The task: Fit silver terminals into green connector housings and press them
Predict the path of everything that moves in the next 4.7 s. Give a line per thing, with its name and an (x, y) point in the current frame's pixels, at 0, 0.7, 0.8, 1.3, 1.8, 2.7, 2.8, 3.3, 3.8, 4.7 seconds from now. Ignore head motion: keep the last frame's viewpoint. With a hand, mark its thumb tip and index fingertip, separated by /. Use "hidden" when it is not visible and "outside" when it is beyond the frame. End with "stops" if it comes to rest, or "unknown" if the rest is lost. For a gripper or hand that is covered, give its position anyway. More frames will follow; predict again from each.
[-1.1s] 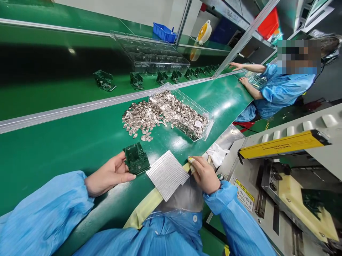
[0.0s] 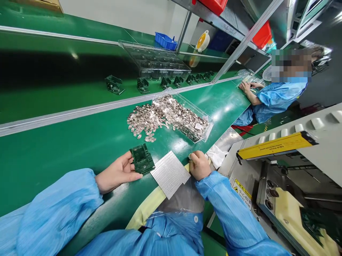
green connector housing: (142, 159) (144, 160) (144, 161) (136, 159) (138, 163) (136, 159) (138, 161) (143, 161) (147, 163) (153, 175)
left hand: (142, 175)/(146, 153) (153, 171)/(148, 156) (152, 170)/(147, 156) (147, 168)/(138, 158) (148, 173)/(138, 161) (146, 168)/(136, 157) (147, 169)/(137, 158) (149, 173)/(142, 158) (151, 180)/(146, 160) (152, 185)/(153, 167)
right hand: (193, 160)/(189, 161) (148, 183)/(142, 191) (149, 184)/(142, 191) (148, 182)/(141, 184) (148, 185)/(146, 187) (145, 186)/(138, 192) (145, 186)/(138, 194) (160, 184)/(157, 189) (155, 186)/(154, 189) (161, 185)/(158, 184)

